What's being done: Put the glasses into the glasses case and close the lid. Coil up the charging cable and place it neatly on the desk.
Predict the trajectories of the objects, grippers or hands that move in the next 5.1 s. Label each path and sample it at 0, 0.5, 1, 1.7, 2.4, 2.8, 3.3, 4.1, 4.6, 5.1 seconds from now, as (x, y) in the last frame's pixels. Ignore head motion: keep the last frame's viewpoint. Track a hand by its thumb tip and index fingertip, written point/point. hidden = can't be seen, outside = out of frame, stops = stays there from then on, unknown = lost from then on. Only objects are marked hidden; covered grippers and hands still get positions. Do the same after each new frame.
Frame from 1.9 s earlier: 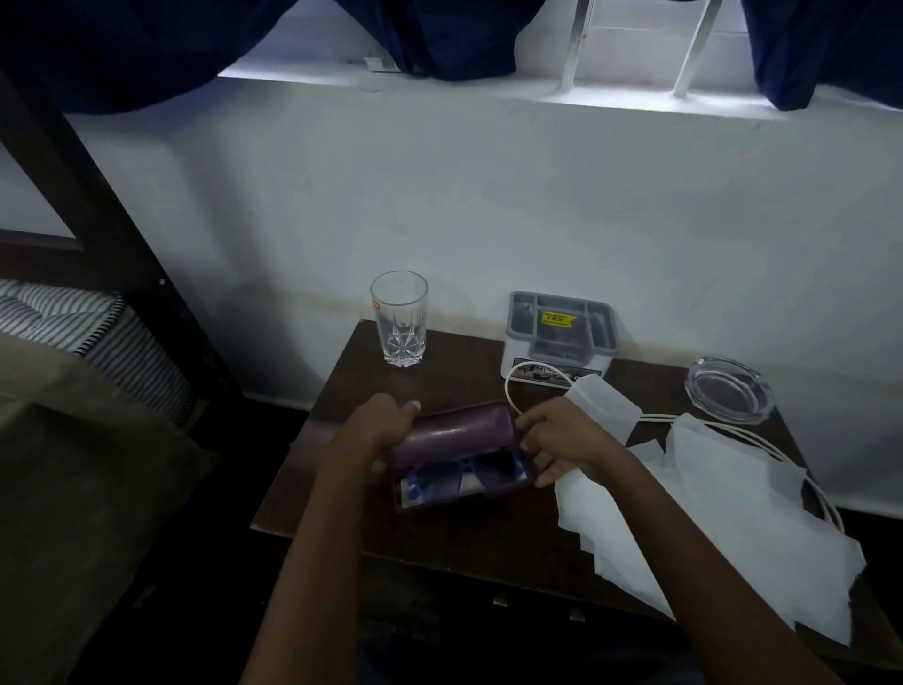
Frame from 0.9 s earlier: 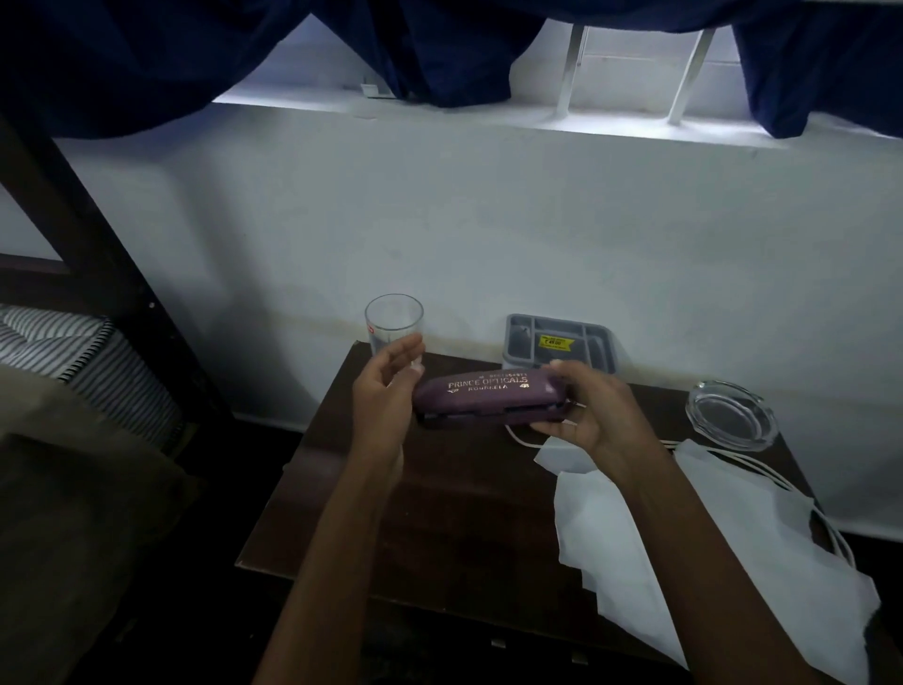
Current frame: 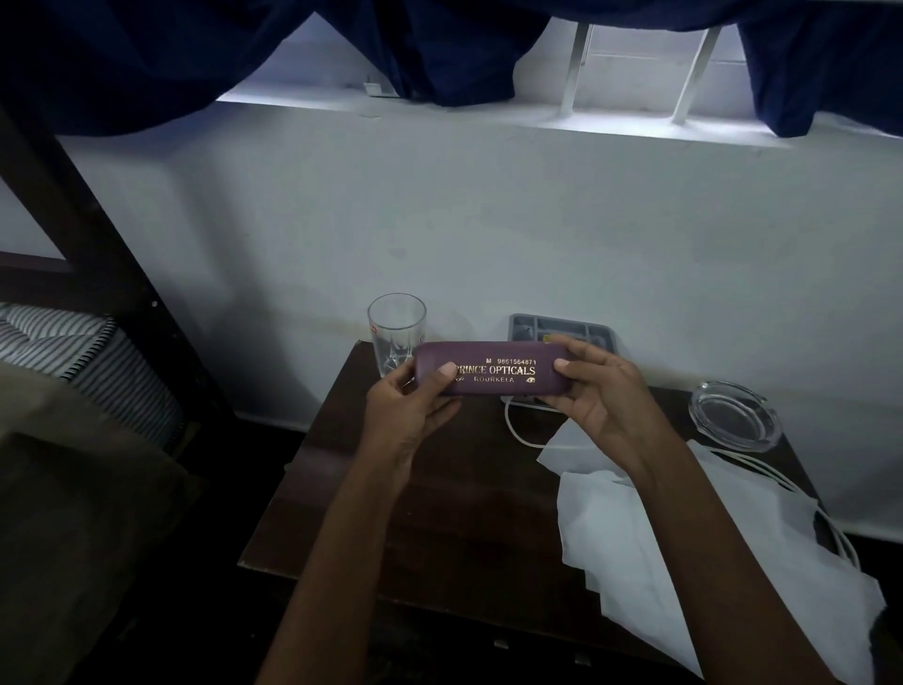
maroon glasses case: (492, 369) (486, 381) (488, 389) (538, 422) stops
white charging cable: (734, 456) (734, 456) (734, 456) (734, 456) (737, 466) (731, 466) (889, 440) outside hidden hidden
white tissue: (576, 448) (576, 448) (588, 480) (594, 498) (583, 490) (588, 466) stops
left hand: (451, 367)/(441, 354) (454, 375)/(441, 373) (460, 388)/(443, 381) (516, 409)/(490, 396) (506, 446)/(509, 444) (547, 393)/(547, 393) (719, 328)/(713, 326) (822, 598)/(831, 542) unknown
right hand: (553, 363)/(543, 338) (633, 389)/(622, 405) (597, 474)/(587, 461) (601, 484)/(587, 479) (607, 458)/(606, 456) (643, 495)/(634, 488) (783, 455)/(726, 446) outside unknown

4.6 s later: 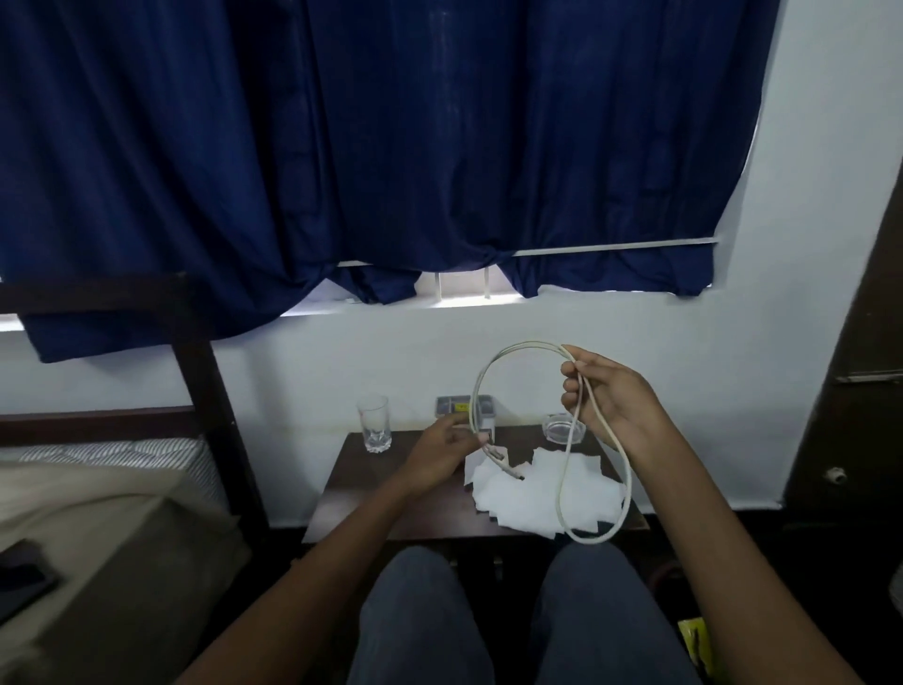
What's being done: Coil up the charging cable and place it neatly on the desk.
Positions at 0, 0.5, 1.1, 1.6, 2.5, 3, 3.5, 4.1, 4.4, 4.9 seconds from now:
white charging cable: (564, 403) (582, 503) (573, 605) (487, 642) (558, 605) (462, 570) (507, 611) (500, 581) (499, 560) (495, 474)
left hand: (485, 434)/(482, 417) (425, 478)/(437, 494) (428, 513)/(454, 525) (419, 488)/(429, 464) (454, 524)/(455, 547) (360, 459)/(368, 478) (433, 508)/(438, 546) (459, 545)/(443, 581) (452, 536)/(435, 563) (378, 465)/(368, 497)
right hand: (571, 370)/(560, 353) (601, 503)/(587, 488) (568, 613)/(569, 619) (473, 651)/(470, 669) (512, 531)/(503, 526) (486, 587)/(479, 590) (474, 584)/(470, 605) (511, 594)/(502, 572) (543, 566)/(546, 563) (648, 536)/(632, 553)

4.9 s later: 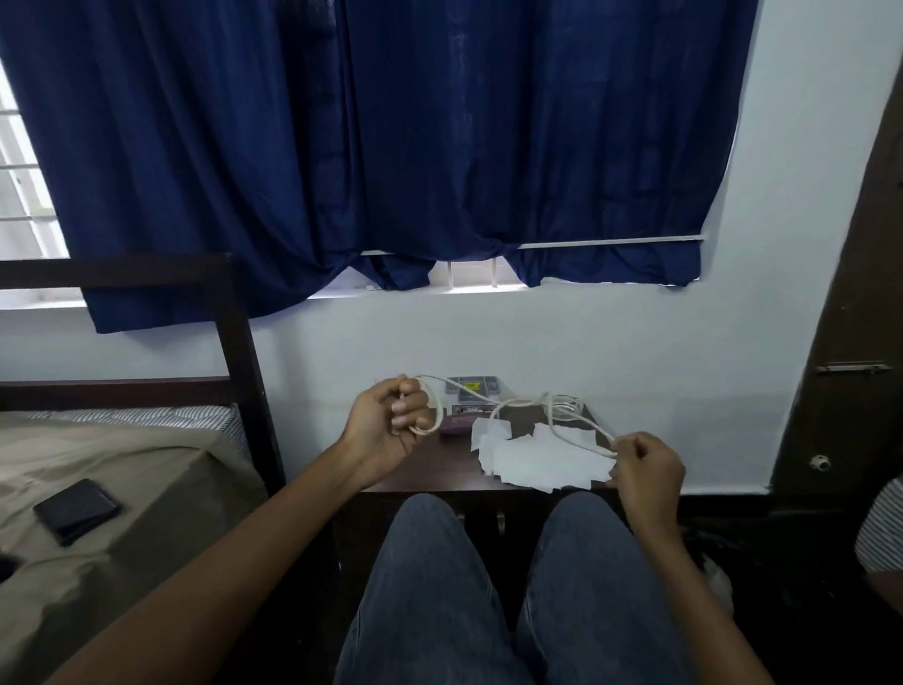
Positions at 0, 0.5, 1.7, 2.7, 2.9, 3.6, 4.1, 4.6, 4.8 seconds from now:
white charging cable: (501, 405) (464, 420) (439, 480) (431, 408) (417, 417) (486, 476) (468, 441) (416, 416) (436, 443)
left hand: (411, 377)/(406, 391) (349, 383)/(351, 387) (386, 384)/(402, 396) (402, 374)/(402, 392) (381, 375)/(391, 389) (489, 448)/(514, 479) (455, 410)/(446, 425) (397, 383)/(405, 397) (435, 405)/(451, 424)
right hand: (623, 442)/(610, 458) (589, 455)/(576, 466) (487, 517)/(469, 520) (531, 459)/(528, 463) (485, 492)/(472, 477) (515, 416)/(501, 423) (515, 432)/(508, 434) (472, 506)/(464, 501) (453, 500)/(441, 495)

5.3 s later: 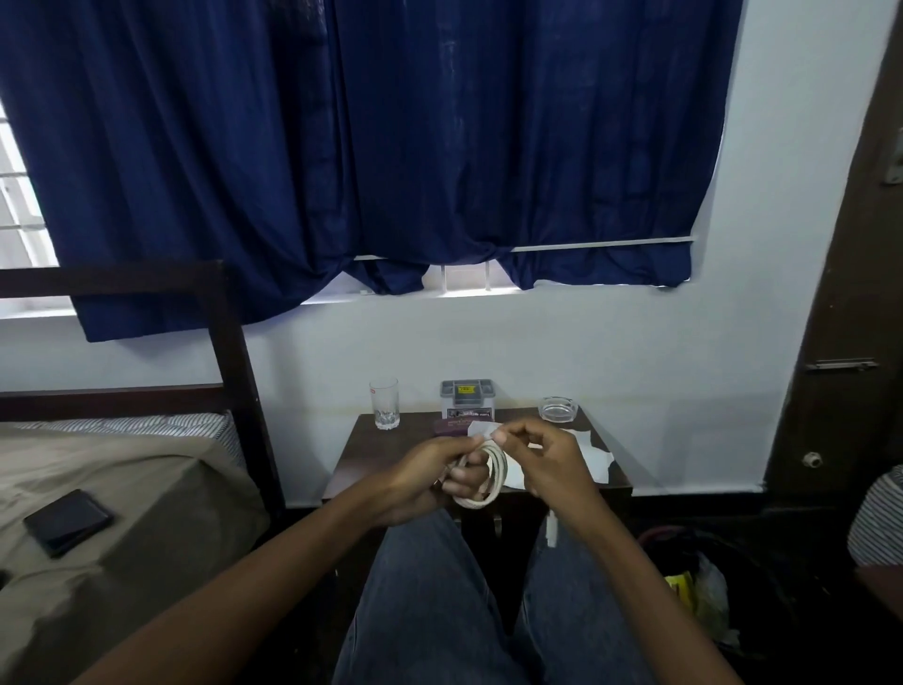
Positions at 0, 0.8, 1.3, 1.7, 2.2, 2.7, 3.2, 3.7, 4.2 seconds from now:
white charging cable: (480, 472) (488, 457) (474, 448) (484, 460) (467, 468) (465, 464) (476, 436) (494, 445) (475, 439)
left hand: (483, 434)/(473, 459) (475, 429)/(508, 465) (459, 420)/(473, 443) (472, 435)/(473, 460) (468, 446)/(492, 472) (458, 441)/(478, 471) (460, 412)/(464, 440) (481, 415)/(484, 445) (460, 417)/(466, 434)
right hand: (495, 432)/(493, 440) (499, 437)/(489, 444) (517, 441)/(510, 455) (509, 439)/(509, 432) (473, 459)/(470, 451) (473, 461)/(472, 462) (496, 456)/(479, 447) (526, 461)/(517, 460) (565, 418)/(560, 420)

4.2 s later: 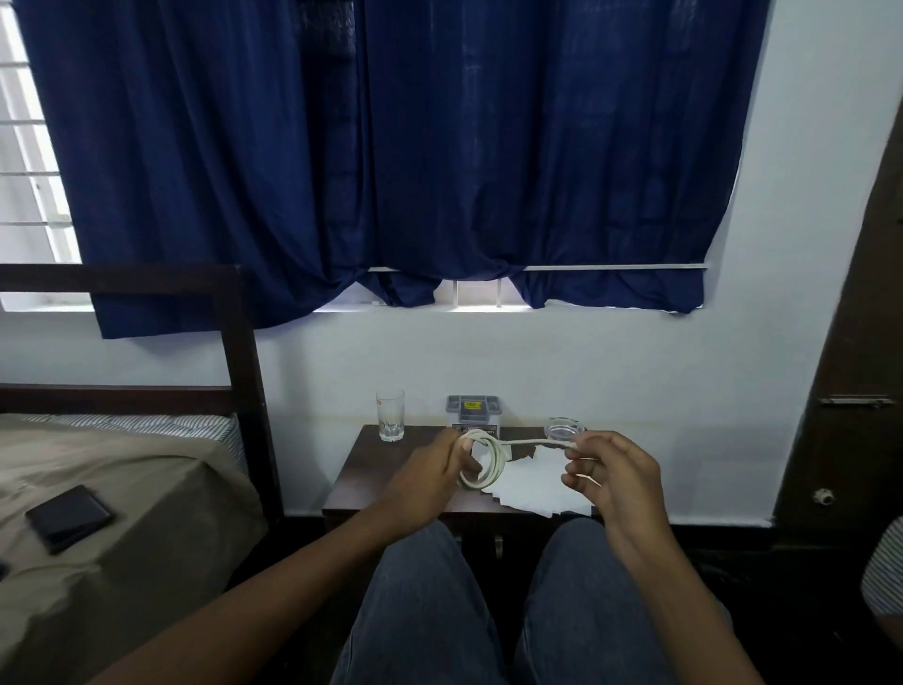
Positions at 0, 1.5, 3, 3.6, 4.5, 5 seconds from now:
white charging cable: (484, 458) (508, 463) (457, 429) (460, 443) (523, 418) (517, 419)
left hand: (470, 434)/(474, 452) (511, 441)/(518, 441) (444, 410)/(461, 400) (451, 449)/(464, 410) (484, 457)/(486, 445) (521, 482)/(513, 462)
right hand: (576, 441)/(572, 443) (519, 446)/(502, 438) (501, 460)/(490, 451) (476, 454)/(472, 466) (537, 433)/(535, 436) (531, 433)/(528, 435)

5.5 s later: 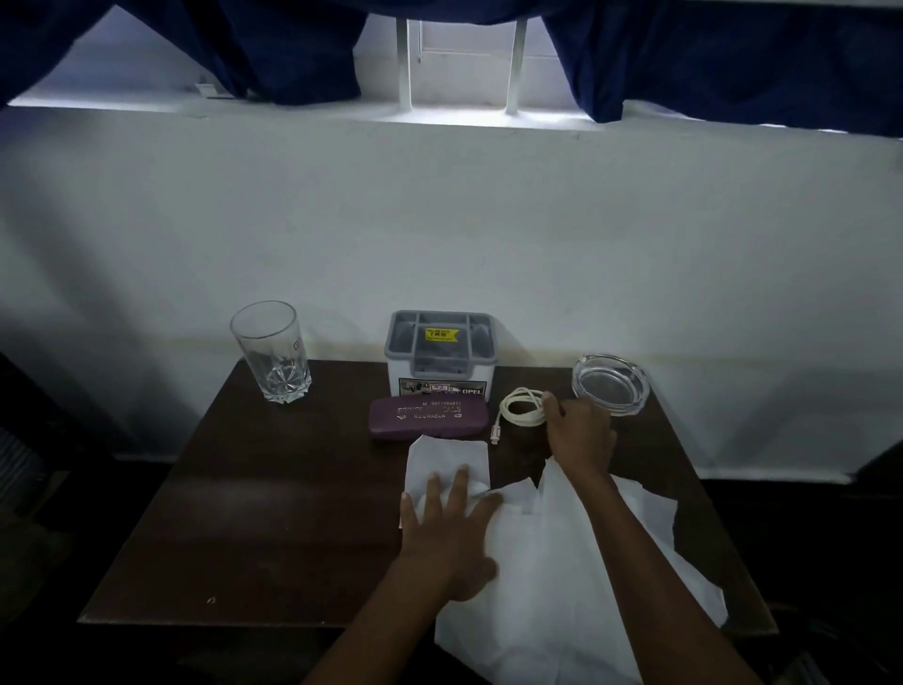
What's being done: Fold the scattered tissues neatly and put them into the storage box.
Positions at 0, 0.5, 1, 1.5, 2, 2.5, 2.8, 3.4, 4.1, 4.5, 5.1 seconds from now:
white tissue: (447, 469) (446, 464) (441, 473) (420, 435) (382, 482) (329, 450) (327, 451) (362, 473) (355, 457) (349, 463) (357, 463)
white tissue: hidden hidden (465, 535) (465, 535) (465, 535) (458, 535) (437, 517) (399, 439) (365, 444) (358, 450) (365, 453)
white tissue: hidden hidden hidden hidden hidden hidden hidden hidden (500, 502) (498, 503) (469, 438)
pile of white tissues: (564, 579) (558, 583) (541, 592) stops
left hand: (493, 556)/(500, 483) (478, 520)/(476, 465) (386, 518)/(388, 490) (360, 444)/(374, 452) (361, 429)/(390, 456) (321, 421)/(320, 422) (321, 420)/(318, 426) (352, 408)/(388, 396) (333, 416)/(354, 416) (327, 422)/(346, 421) (338, 423)/(353, 420)
right hand: (551, 391)/(555, 416) (583, 404)/(579, 420) (486, 463)/(471, 448) (458, 413)/(459, 414) (448, 482)/(435, 487) (434, 495)/(429, 483) (431, 477)/(426, 478) (401, 389)/(411, 368) (461, 442)/(454, 445) (503, 480)/(491, 489) (497, 416)/(488, 401)

